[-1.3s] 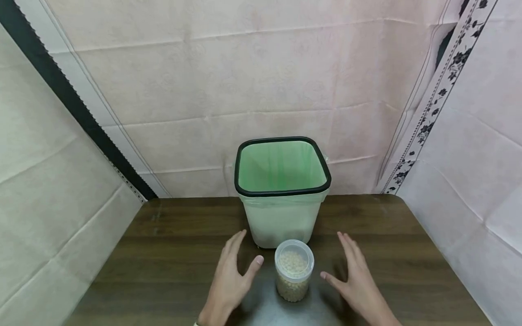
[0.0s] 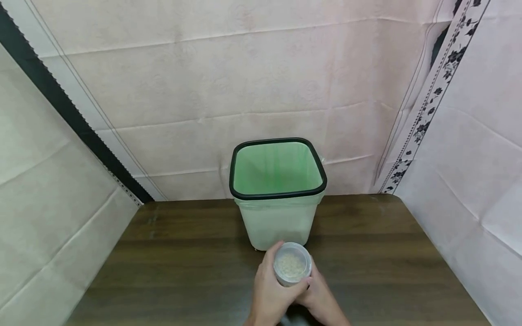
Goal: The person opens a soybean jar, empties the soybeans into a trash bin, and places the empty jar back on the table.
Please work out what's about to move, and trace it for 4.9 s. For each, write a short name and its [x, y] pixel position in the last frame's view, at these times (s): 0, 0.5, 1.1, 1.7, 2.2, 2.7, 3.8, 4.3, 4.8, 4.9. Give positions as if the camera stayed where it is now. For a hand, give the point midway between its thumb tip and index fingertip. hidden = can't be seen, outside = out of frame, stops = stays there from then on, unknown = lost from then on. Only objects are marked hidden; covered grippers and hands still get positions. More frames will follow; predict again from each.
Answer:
round translucent jar lid: [292, 262] [293, 262] [293, 262] [293, 263] [293, 262] [292, 262] [294, 262] [291, 254] [253, 268] [255, 272]
left hand: [295, 257] [280, 261] [286, 254] [287, 252] [289, 264] [294, 261] [299, 261] [294, 252] [256, 262] [257, 270]

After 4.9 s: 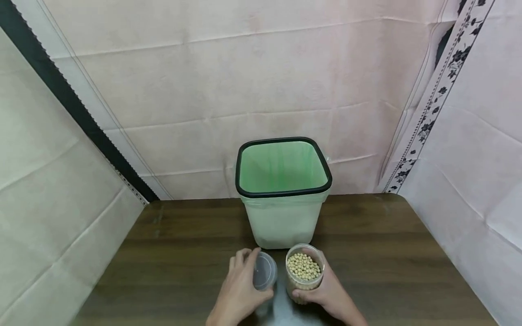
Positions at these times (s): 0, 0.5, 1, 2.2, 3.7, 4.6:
clear plastic jar: [303, 274] [308, 271] [308, 271] [310, 272] [347, 153] [341, 149]
round translucent jar lid: [261, 270] [270, 280] stops
left hand: [263, 268] [274, 282] [257, 243] [239, 165] stops
right hand: [296, 269] [302, 266] [302, 267] [303, 266] [333, 148] [328, 148]

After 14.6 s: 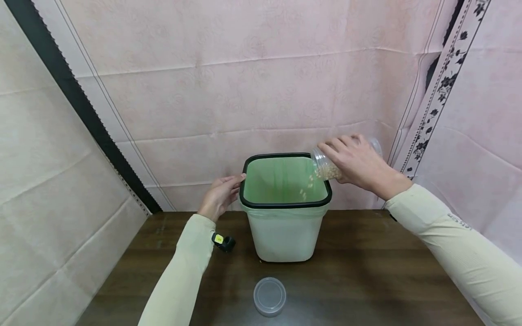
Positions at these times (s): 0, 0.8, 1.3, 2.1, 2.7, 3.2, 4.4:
clear plastic jar: [345, 158] [345, 157] [344, 157] [344, 156] [343, 155] [340, 155] [335, 155]

